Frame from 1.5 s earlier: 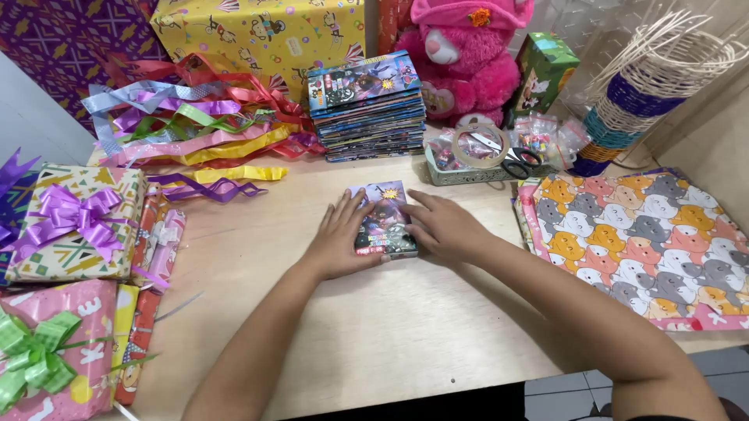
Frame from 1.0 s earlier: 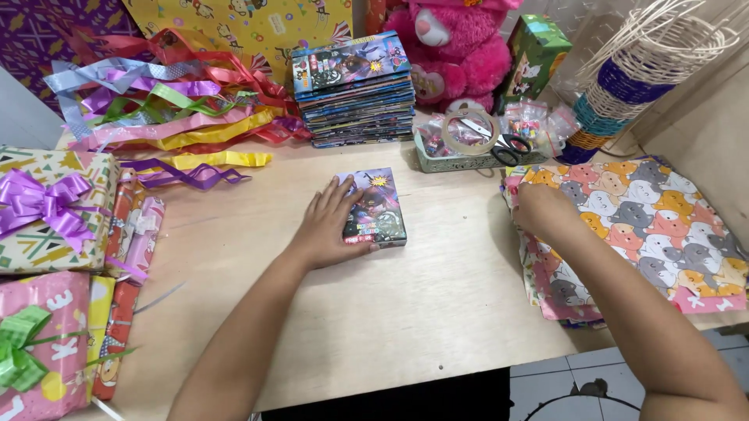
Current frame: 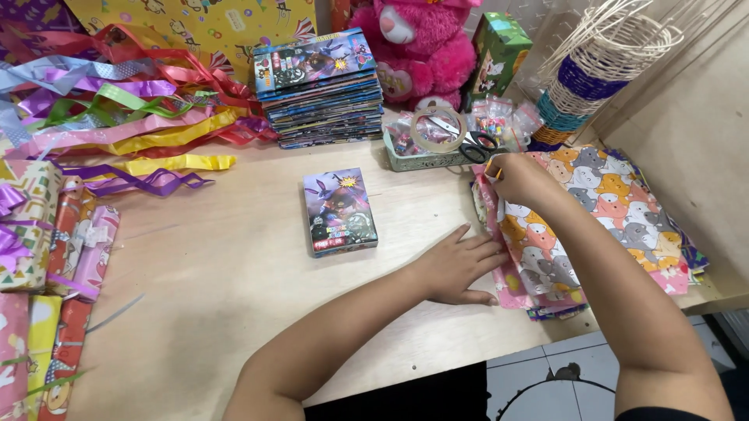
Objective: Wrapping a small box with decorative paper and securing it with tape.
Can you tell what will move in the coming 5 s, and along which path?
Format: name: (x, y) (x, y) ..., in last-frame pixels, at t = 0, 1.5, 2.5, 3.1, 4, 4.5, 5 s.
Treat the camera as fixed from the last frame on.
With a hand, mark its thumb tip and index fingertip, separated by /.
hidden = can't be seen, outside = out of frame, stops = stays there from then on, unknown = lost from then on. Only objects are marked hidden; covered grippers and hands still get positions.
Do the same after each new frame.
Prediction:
small purple printed box: (339, 212) (339, 212) (339, 212) (339, 212) hidden hidden (357, 218)
cat-patterned wrapping paper sheet: (591, 216) (588, 223) (568, 237) (498, 167) (286, 195) (275, 233) (260, 240)
left hand: (497, 303)/(506, 258) (489, 246)/(487, 209) (518, 242)/(488, 191) (449, 244)/(436, 194) (200, 209)/(174, 184) (256, 225)/(233, 190) (282, 257)/(259, 207)
right hand: (498, 188)/(491, 179) (498, 225)/(491, 221) (531, 179)/(532, 185) (502, 93)/(518, 87) (402, 158)/(404, 150) (368, 206)/(363, 172) (363, 241)/(351, 185)

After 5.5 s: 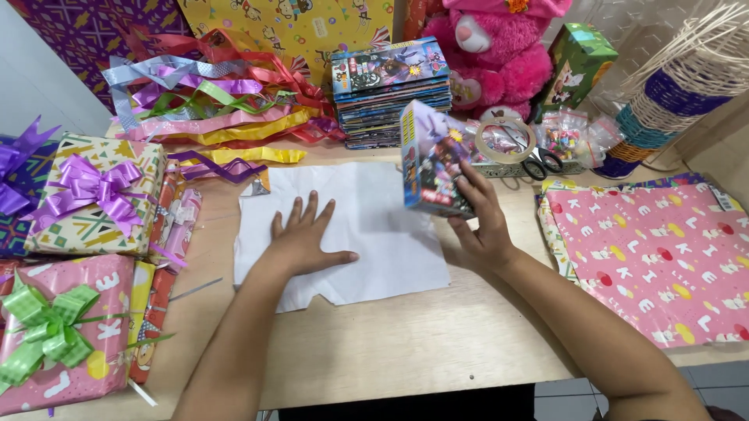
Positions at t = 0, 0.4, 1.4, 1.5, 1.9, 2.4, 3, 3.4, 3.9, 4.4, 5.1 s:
small purple printed box: (439, 161) (389, 224) (383, 237) (384, 237) (380, 239) (380, 239) (383, 237) (402, 244) (410, 246) (412, 254) (412, 240)
cat-patterned wrapping paper sheet: (345, 234) (372, 247) (379, 251) (378, 251) (377, 248) (378, 248) (403, 245) stops
left hand: (358, 258)/(331, 204) (339, 268)/(327, 198) (296, 200)/(286, 189) (291, 197)/(287, 191) (277, 184)/(274, 178) (300, 211)/(269, 178) (355, 218)/(354, 194) (391, 258)/(384, 215) (404, 274)/(394, 222) (403, 264)/(390, 226) (393, 254)/(391, 232)
right hand: (452, 220)/(457, 179) (411, 262)/(403, 233) (406, 286)/(387, 257) (405, 286)/(386, 257) (405, 287)/(383, 259) (403, 285)/(383, 257) (416, 270)/(385, 248) (424, 255)/(406, 235) (426, 253)/(401, 211) (426, 253)/(394, 233) (385, 315)/(387, 307)

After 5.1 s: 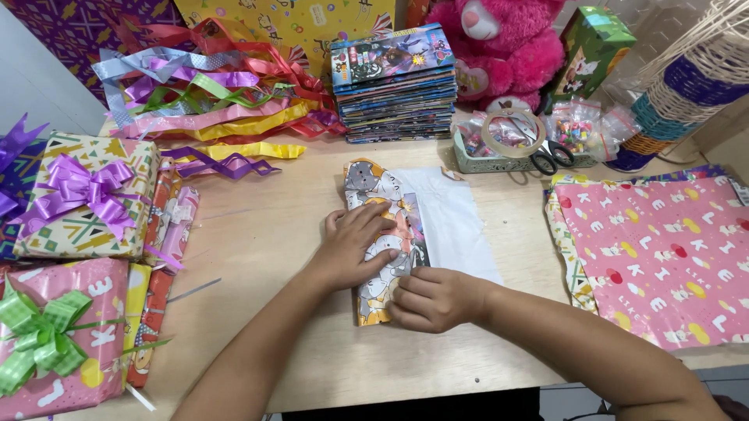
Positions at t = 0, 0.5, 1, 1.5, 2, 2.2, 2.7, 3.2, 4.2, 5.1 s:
left hand: (396, 252)/(394, 228) (395, 252)/(394, 229) (398, 258)/(393, 228) (417, 267)/(412, 220) (397, 167)/(380, 149) (409, 145)/(382, 168) (405, 184)/(405, 172) (353, 166)/(364, 149) (427, 280)/(412, 226) (434, 279)/(417, 229)
right hand: (387, 316)/(389, 308) (410, 318)/(380, 317) (424, 228)/(412, 204) (434, 223)/(422, 189) (419, 232)/(412, 200) (418, 231)/(410, 199) (418, 231)/(410, 200) (419, 230)/(411, 199) (422, 243)/(405, 200) (435, 247)/(422, 191)

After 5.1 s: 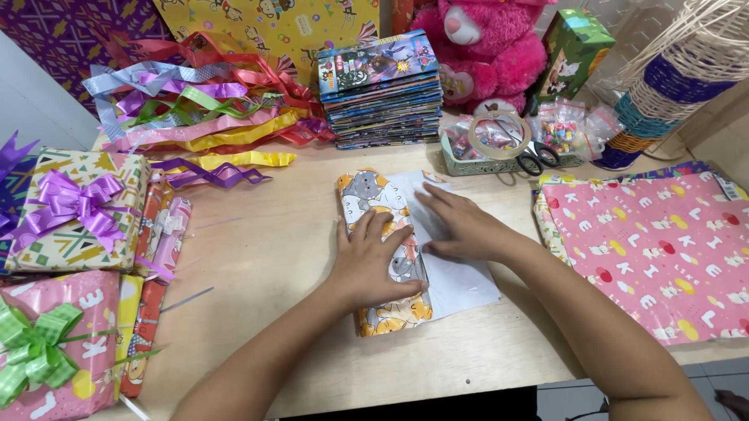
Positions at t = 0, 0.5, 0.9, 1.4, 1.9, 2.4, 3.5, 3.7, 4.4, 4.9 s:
cat-patterned wrapping paper sheet: (401, 251) (406, 251) (405, 250) (384, 249) (367, 252) (360, 255) stops
left hand: (425, 284)/(407, 234) (423, 283)/(408, 231) (422, 283)/(407, 233) (408, 231)/(395, 252) (376, 248)/(362, 250) (367, 254)/(359, 257) (368, 256)/(358, 258) stops
right hand: (426, 251)/(412, 196) (442, 214)/(454, 169) (462, 195)/(458, 161) (405, 234)/(436, 170) (421, 226)/(414, 199) (429, 224)/(424, 202) (438, 211)/(438, 209) (442, 211)/(440, 208) (439, 217)/(433, 208) (442, 211)/(432, 203)

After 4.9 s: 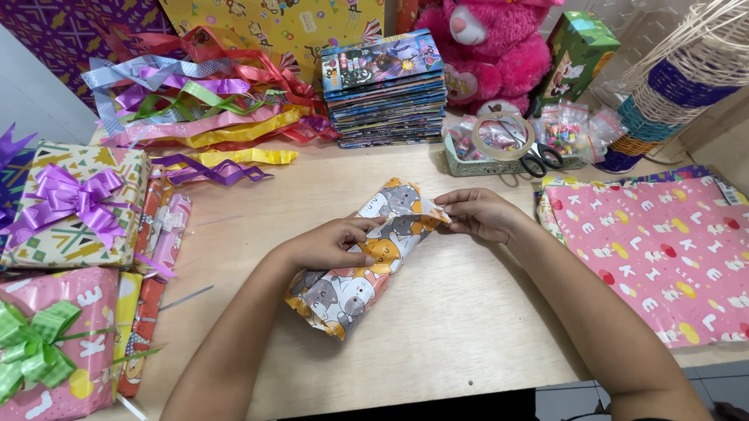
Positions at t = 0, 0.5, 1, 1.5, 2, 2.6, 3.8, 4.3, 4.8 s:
cat-patterned wrapping paper sheet: (363, 258) (364, 260) (368, 262) (368, 261) (370, 258) (370, 259) (388, 255) stops
left hand: (372, 262)/(360, 263) (374, 264)/(361, 263) (374, 265)/(366, 266) (374, 265)/(369, 265) (370, 267)/(380, 209) (370, 264)/(368, 212) (374, 253)/(393, 191) (378, 250)/(385, 215) (380, 247)/(387, 218)
right hand: (445, 212)/(435, 204) (446, 220)/(438, 209) (455, 222)/(446, 209) (438, 222)/(440, 223) (438, 190)/(438, 192) (433, 202)/(441, 208) (399, 233)/(408, 224) (410, 237)/(416, 237) (405, 234)/(412, 234)

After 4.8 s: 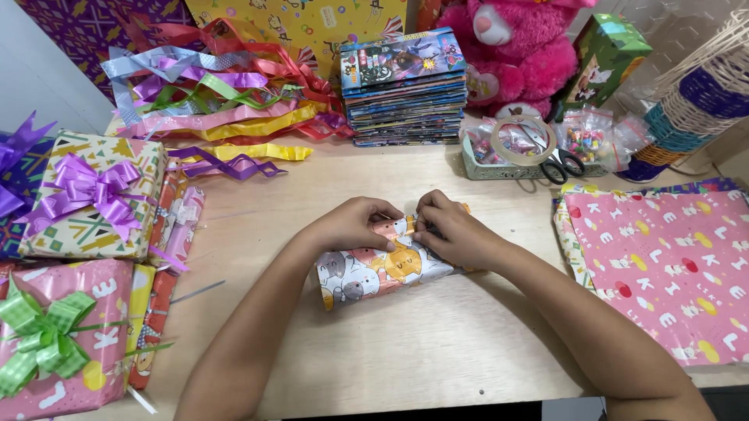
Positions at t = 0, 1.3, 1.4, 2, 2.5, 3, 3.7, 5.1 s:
cat-patterned wrapping paper sheet: (398, 256) (390, 253) (392, 251) (412, 241) (410, 238) (403, 244) (407, 239) (407, 239)
roll of clear tape: (523, 140) (523, 140) (523, 140) (523, 140) (505, 118) (416, 205) (417, 207) (409, 193)
black-handled scissors: (552, 159) (552, 159) (552, 159) (552, 159) (552, 159) (552, 159) (552, 159) (561, 146)
left hand: (392, 248)/(400, 219) (389, 245)/(398, 211) (389, 242)/(391, 214) (396, 228)/(408, 224) (400, 241)/(399, 226) (397, 239)/(396, 219) (410, 179)/(417, 175) (412, 196)/(409, 168)
right hand: (418, 236)/(425, 237) (404, 219)/(405, 210) (401, 221)/(405, 215) (440, 188)/(434, 177) (494, 150)/(501, 140) (423, 225)/(427, 223) (416, 229)/(425, 229) (585, 163)/(552, 131)

